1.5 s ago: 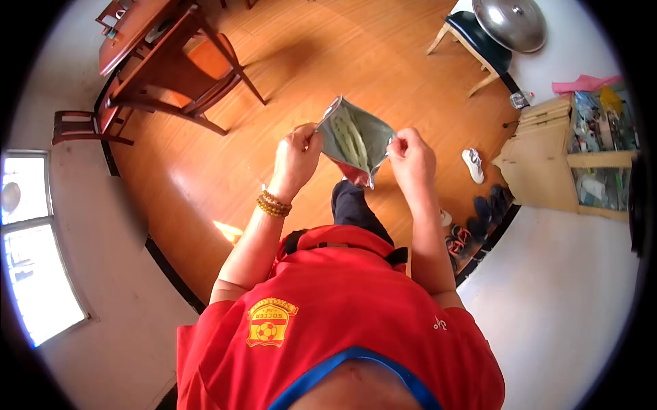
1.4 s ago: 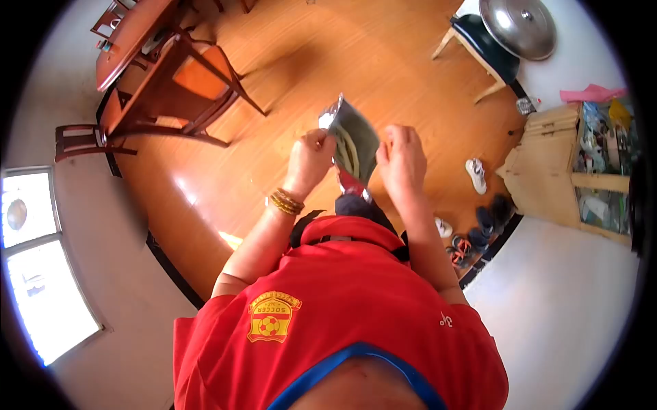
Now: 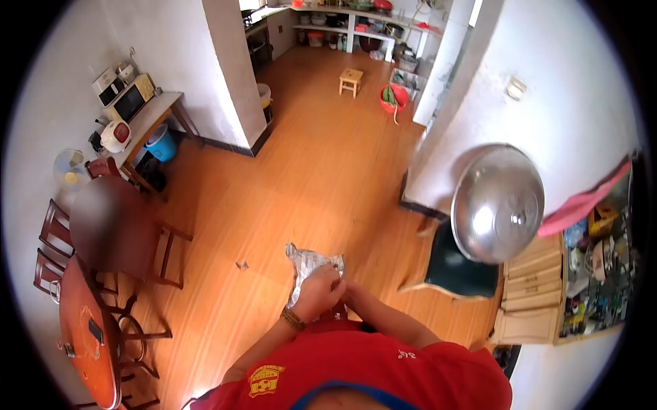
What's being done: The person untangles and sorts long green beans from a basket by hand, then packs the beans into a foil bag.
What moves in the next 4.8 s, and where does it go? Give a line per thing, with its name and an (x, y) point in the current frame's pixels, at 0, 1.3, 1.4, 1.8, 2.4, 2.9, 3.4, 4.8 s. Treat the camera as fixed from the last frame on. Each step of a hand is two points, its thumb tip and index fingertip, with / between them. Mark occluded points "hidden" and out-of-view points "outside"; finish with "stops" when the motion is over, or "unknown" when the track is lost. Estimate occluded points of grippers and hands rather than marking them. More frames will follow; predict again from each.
silver and red foil bag: (310, 269) (362, 55) (363, 53) (369, 43) (376, 37) (391, 53) (386, 66) (396, 80)
bunch of long green beans: hidden hidden hidden (378, 33) (409, 36) (409, 58) (394, 93) (393, 106)
left hand: (342, 282)/(333, 285) (357, 48)/(359, 52) (358, 47)/(360, 50) (366, 38)/(367, 42) (369, 31)/(370, 33) (388, 48)/(387, 49) (384, 60)/(384, 61) (402, 84)/(404, 85)
right hand: (312, 280)/(311, 271) (356, 60)/(356, 63) (358, 56)/(358, 58) (371, 32)/(373, 34) (416, 35)/(413, 36) (412, 58)/(412, 59) (396, 93)/(395, 95) (391, 104)/(394, 107)

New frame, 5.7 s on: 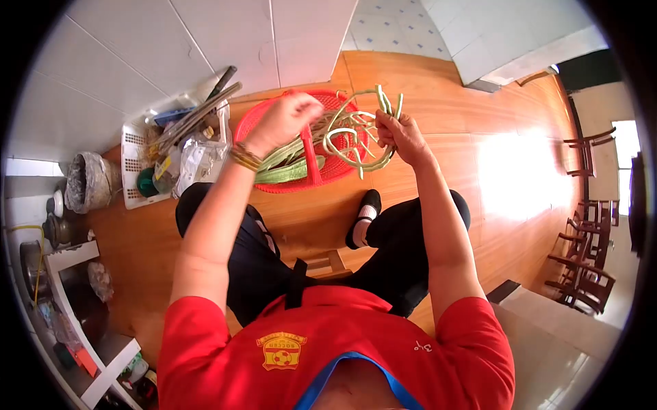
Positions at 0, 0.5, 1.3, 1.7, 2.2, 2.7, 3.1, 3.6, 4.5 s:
bunch of long green beans: (368, 133) (424, 172) (471, 167) (470, 187) (460, 171) (431, 178) (414, 168) (413, 145) (445, 141)
left hand: (318, 110)/(319, 107) (422, 121)/(416, 124) (356, 146)/(354, 153) (469, 138)/(473, 117) (393, 72)/(407, 84) (397, 123)/(399, 117) (369, 123)/(366, 123) (145, 159)/(157, 160) (230, 67)/(242, 66)
right hand: (380, 113)/(380, 126) (430, 144)/(420, 161) (495, 136)/(483, 149) (484, 164)/(470, 180) (458, 149)/(451, 162) (419, 162)/(411, 161) (396, 164)/(394, 171) (417, 107)/(406, 112) (472, 111)/(456, 107)

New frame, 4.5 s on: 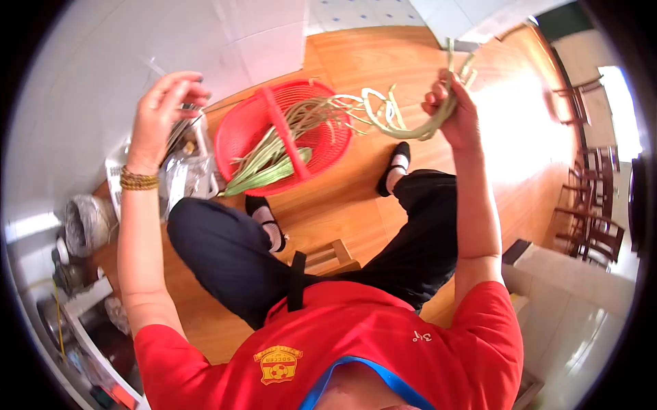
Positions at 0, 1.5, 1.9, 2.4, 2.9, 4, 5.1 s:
bunch of long green beans: (431, 115) (428, 151) (427, 155) (446, 149) (465, 132) (469, 134) (502, 129)
left hand: (181, 86)/(194, 81) (418, 162)/(427, 185) (392, 200)/(396, 209) (355, 193)/(362, 193) (369, 153)/(374, 157) (429, 161)/(428, 147) (365, 130)/(362, 136)
right hand: (456, 78)/(437, 75) (489, 104)/(484, 106) (502, 110)/(497, 110) (516, 118)/(510, 118) (506, 110)/(500, 110) (499, 102)/(491, 101) (500, 114)/(490, 112)

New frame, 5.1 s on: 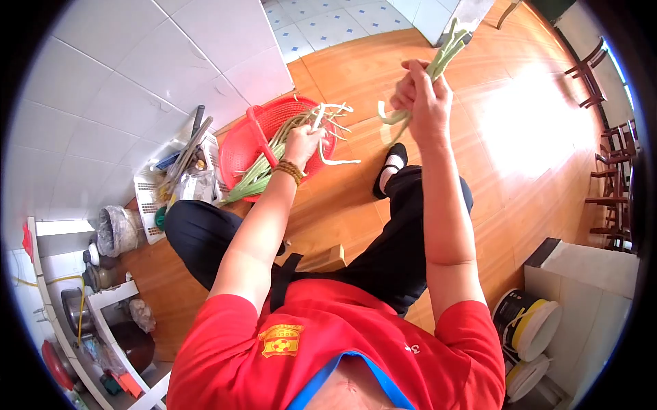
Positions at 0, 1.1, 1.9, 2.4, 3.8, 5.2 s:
bunch of long green beans: (423, 82) (358, 118) (390, 108) (375, 104) (353, 106) (355, 108)
single long green bean: hidden hidden hidden hidden (230, 138) (395, 218)
left hand: (323, 128)/(324, 135) (335, 97)/(335, 89) (260, 172)/(253, 161) (277, 182)/(274, 174) (229, 143)/(230, 150) (345, 163)/(355, 159)
right hand: (410, 66)/(402, 69) (366, 87)/(354, 95) (394, 75)/(398, 82) (372, 84)/(369, 89) (343, 96)/(343, 104) (353, 95)/(334, 96)

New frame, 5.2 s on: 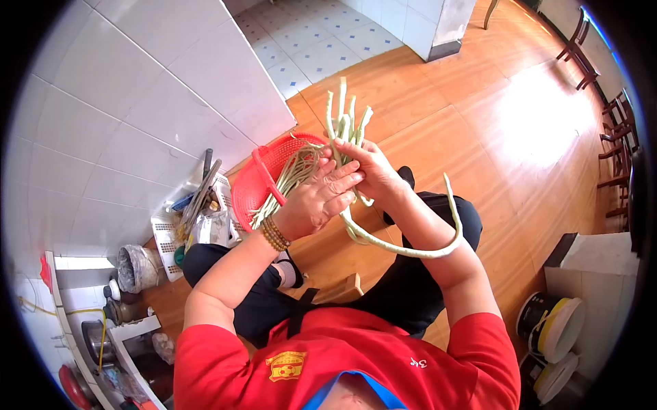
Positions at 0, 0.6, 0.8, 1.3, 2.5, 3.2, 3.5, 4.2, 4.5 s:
bunch of long green beans: (347, 149) (338, 160) (335, 162) (326, 176) (326, 185) (340, 182) (353, 159) (357, 133) (356, 134)
single long green bean: (395, 249) (412, 265) (409, 260) (408, 255) (420, 258) (415, 252) (427, 234) (426, 218) (410, 220)
left hand: (344, 203)/(352, 198) (278, 168)/(279, 160) (286, 180)/(279, 178) (251, 172)/(254, 192) (277, 171)/(280, 186) (257, 154)/(270, 164) (287, 147)/(296, 157) (411, 203)/(416, 224) (384, 196)/(385, 206)
right hand: (343, 137)/(327, 138) (323, 172)/(324, 173) (321, 169)/(331, 178) (316, 186)/(324, 192) (321, 197)/(327, 197) (334, 178)/(345, 186) (336, 139)/(339, 154) (341, 108)/(341, 120) (339, 118)/(343, 129)

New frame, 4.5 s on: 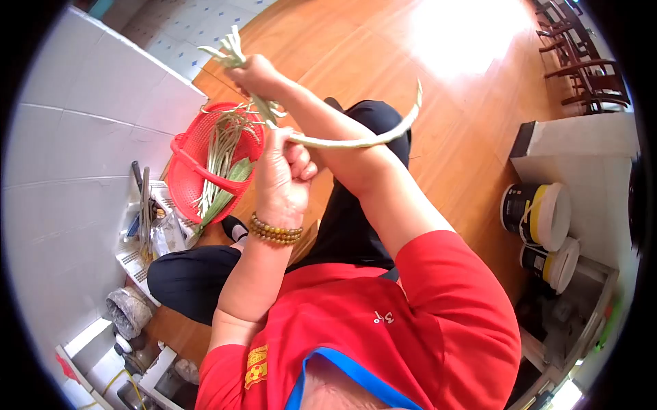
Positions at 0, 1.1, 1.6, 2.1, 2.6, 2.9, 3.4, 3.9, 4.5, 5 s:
bunch of long green beans: (249, 80) (263, 99) (219, 144) (229, 103) (243, 86) (247, 89) (254, 84) (258, 101) (255, 94) (273, 128)
single long green bean: (334, 143) (222, 210) (233, 162) hidden hidden hidden hidden hidden hidden hidden
left hand: (287, 127)/(292, 137) (183, 177)/(193, 178) (166, 73)/(176, 82) (224, 161)/(252, 192) (242, 158)/(250, 173) (244, 162)/(241, 168) (222, 206)/(229, 197) (203, 180)/(217, 171) (280, 170)/(279, 166) (205, 183)/(215, 187)
right hand: (226, 71)/(235, 81) (244, 74)/(246, 82) (192, 136)/(193, 146) (207, 97)/(213, 103) (220, 69)/(224, 74) (236, 56)/(238, 62) (253, 24)/(252, 32) (259, 15)/(251, 26) (239, 36)/(236, 45) (300, 56)/(288, 58)

